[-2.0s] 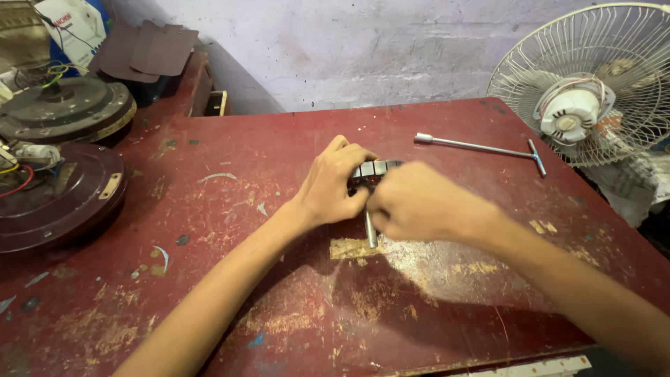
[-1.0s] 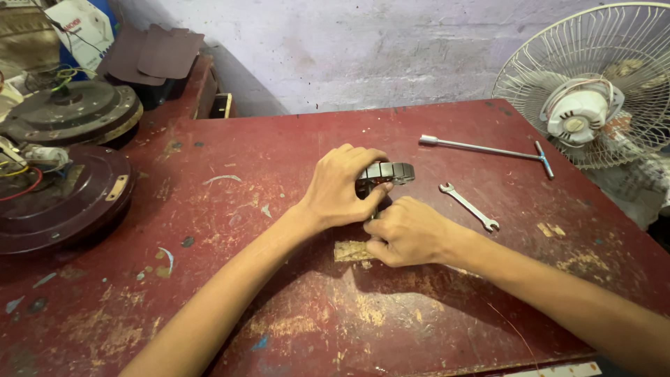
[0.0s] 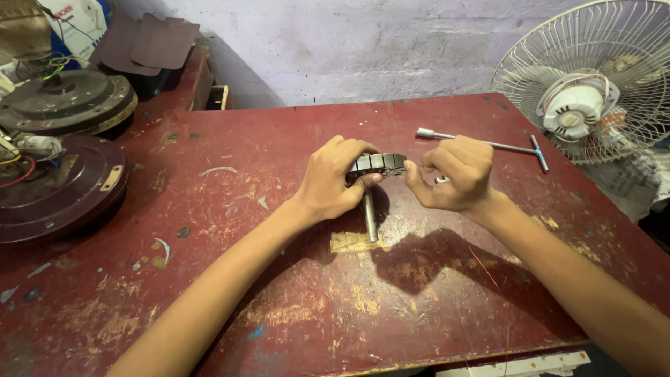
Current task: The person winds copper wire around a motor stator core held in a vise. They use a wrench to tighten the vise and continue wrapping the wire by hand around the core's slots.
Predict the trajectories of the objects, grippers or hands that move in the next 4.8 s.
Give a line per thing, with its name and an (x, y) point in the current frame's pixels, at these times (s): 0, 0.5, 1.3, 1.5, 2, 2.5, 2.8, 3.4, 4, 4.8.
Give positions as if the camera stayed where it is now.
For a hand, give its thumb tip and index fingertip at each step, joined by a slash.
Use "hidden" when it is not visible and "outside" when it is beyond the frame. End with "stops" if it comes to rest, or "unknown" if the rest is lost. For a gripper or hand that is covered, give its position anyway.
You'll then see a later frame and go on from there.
thin copper wire: (408, 168) (402, 151) (384, 150) (384, 145) (378, 137) (380, 146) (380, 146) (388, 156) (386, 185) (387, 198)
right hand: (409, 163)/(427, 171) (403, 148)/(420, 148) (386, 149)/(383, 151) (385, 146)/(384, 149) (382, 136)/(380, 139) (382, 146)/(384, 145) (385, 147)/(386, 146) (398, 155)/(394, 154) (398, 183)/(395, 180) (397, 199)/(391, 199)

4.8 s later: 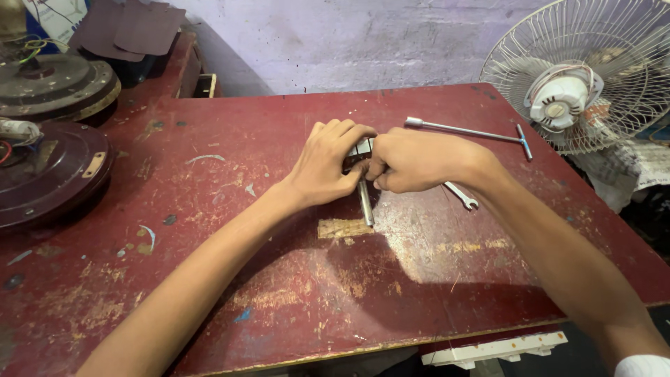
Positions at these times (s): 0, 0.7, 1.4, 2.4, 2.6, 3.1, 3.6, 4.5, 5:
thin copper wire: (375, 182) (395, 151) (388, 135) (370, 127) (373, 127) (407, 165) (402, 154) (385, 163) (379, 187)
left hand: (361, 166)/(371, 135) (368, 164)/(371, 139) (369, 166)/(369, 140) (370, 165)/(371, 134) (369, 165)/(372, 138) (366, 166)/(369, 135) (367, 164)/(364, 101) (354, 162)/(362, 139) (358, 161)/(363, 138)
right hand: (384, 183)/(379, 183) (400, 152)/(408, 142) (397, 132)/(395, 123) (372, 122)/(374, 109) (368, 126)/(371, 120) (396, 143)/(415, 144) (391, 125)/(385, 126) (390, 163)/(393, 164) (391, 186)/(384, 185)

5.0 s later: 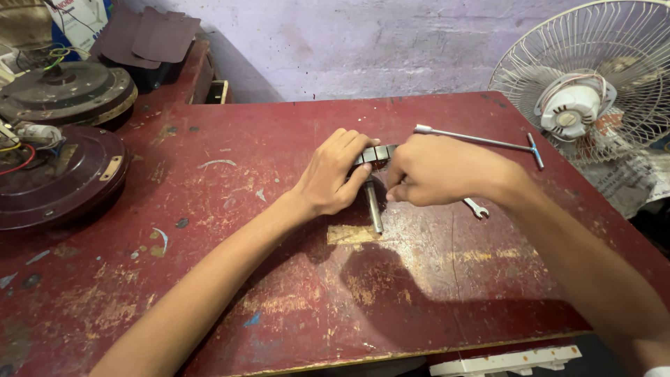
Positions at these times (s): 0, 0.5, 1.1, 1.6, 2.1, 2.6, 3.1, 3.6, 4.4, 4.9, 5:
thin copper wire: (388, 195) (374, 215) (384, 217) (405, 147) (399, 139) (372, 135) (399, 117) (404, 140) (406, 111) (398, 114) (397, 117)
left hand: (367, 168)/(373, 146) (369, 170)/(377, 142) (373, 172)/(374, 146) (376, 170)/(375, 145) (375, 173)/(376, 146) (375, 170)/(377, 142) (375, 171)/(373, 144) (374, 172)/(374, 144) (375, 173)/(368, 118) (376, 172)/(364, 132) (377, 171)/(362, 136)
right hand: (401, 194)/(393, 192) (384, 210)/(386, 208) (386, 223)/(383, 217) (409, 147)/(416, 142) (405, 132)/(408, 127) (377, 132)/(378, 128) (404, 118)/(433, 128) (411, 139)/(413, 151) (423, 91)/(420, 78) (415, 80)/(406, 92) (400, 95)/(398, 108)

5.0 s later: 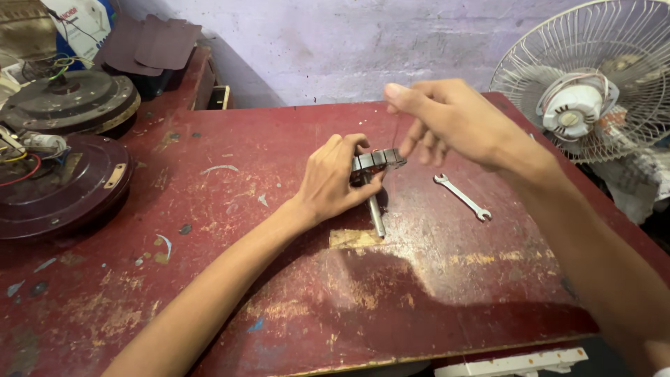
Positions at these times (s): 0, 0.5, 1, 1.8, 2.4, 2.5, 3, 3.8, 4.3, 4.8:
thin copper wire: (397, 124) (374, 128) (390, 152) (381, 192) (364, 215) (362, 214) (363, 219) (392, 194) (396, 166) (399, 151)
left hand: (377, 177)/(363, 143) (378, 181)/(369, 122) (380, 181)/(377, 151) (363, 180)/(372, 152) (357, 181)/(365, 160) (359, 181)/(364, 161) (364, 180)/(365, 161) (380, 179)/(368, 156) (377, 181)/(378, 153) (378, 185)/(378, 152)
right hand: (400, 103)/(398, 115) (393, 148)/(378, 153) (391, 147)/(399, 142) (395, 190)/(402, 189) (369, 218)/(387, 217) (370, 218)/(388, 216) (368, 225)/(389, 223) (397, 199)/(418, 197) (400, 165)/(430, 162) (403, 151)/(413, 156)

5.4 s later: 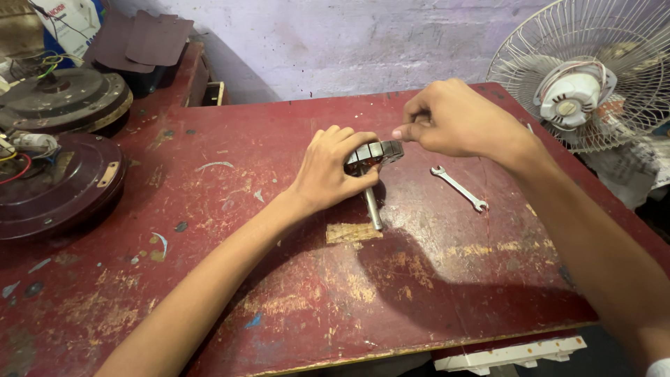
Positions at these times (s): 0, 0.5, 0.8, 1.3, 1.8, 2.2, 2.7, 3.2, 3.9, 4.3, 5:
thin copper wire: (395, 135) (372, 131) (376, 133) (418, 151) (415, 175) (412, 179) (415, 181) (415, 139) (411, 128) (383, 96) (387, 130)
left hand: (373, 172)/(372, 142) (373, 174)/(373, 142) (361, 171)/(372, 137) (360, 168)/(378, 137) (360, 171)/(374, 141) (362, 171)/(376, 141) (362, 171)/(375, 141) (362, 171)/(374, 141) (360, 171)/(373, 140) (359, 169)/(372, 119) (368, 166)/(379, 136)
right hand: (400, 135)/(408, 132) (374, 132)/(374, 134) (374, 132)/(371, 141) (375, 122)/(376, 128) (411, 141)/(407, 140) (413, 174)/(407, 156) (412, 178)/(410, 159) (421, 142)/(420, 132) (409, 131)/(416, 128) (392, 75)/(398, 73) (397, 131)/(401, 126)

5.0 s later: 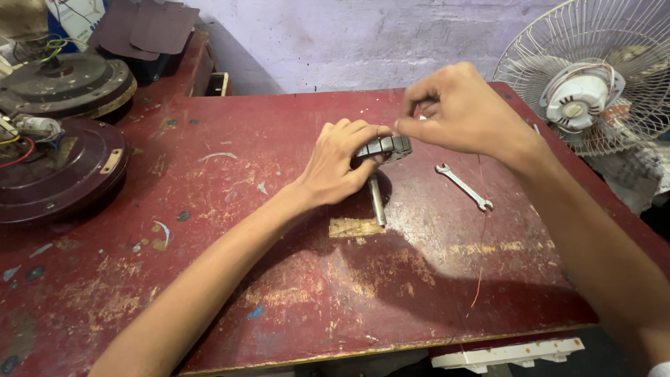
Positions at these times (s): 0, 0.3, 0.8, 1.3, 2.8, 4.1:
thin copper wire: (397, 126) (405, 173) (400, 170) (387, 195) (386, 197) (410, 133)
left hand: (376, 161)/(388, 131) (366, 167)/(383, 135) (363, 163)/(380, 134) (361, 167)/(378, 138) (371, 167)/(377, 139) (388, 164)/(383, 140)
right hand: (407, 127)/(411, 122) (415, 173)/(413, 172) (399, 170)/(396, 162) (399, 193)/(390, 194) (390, 201)/(399, 198) (418, 133)/(413, 127)

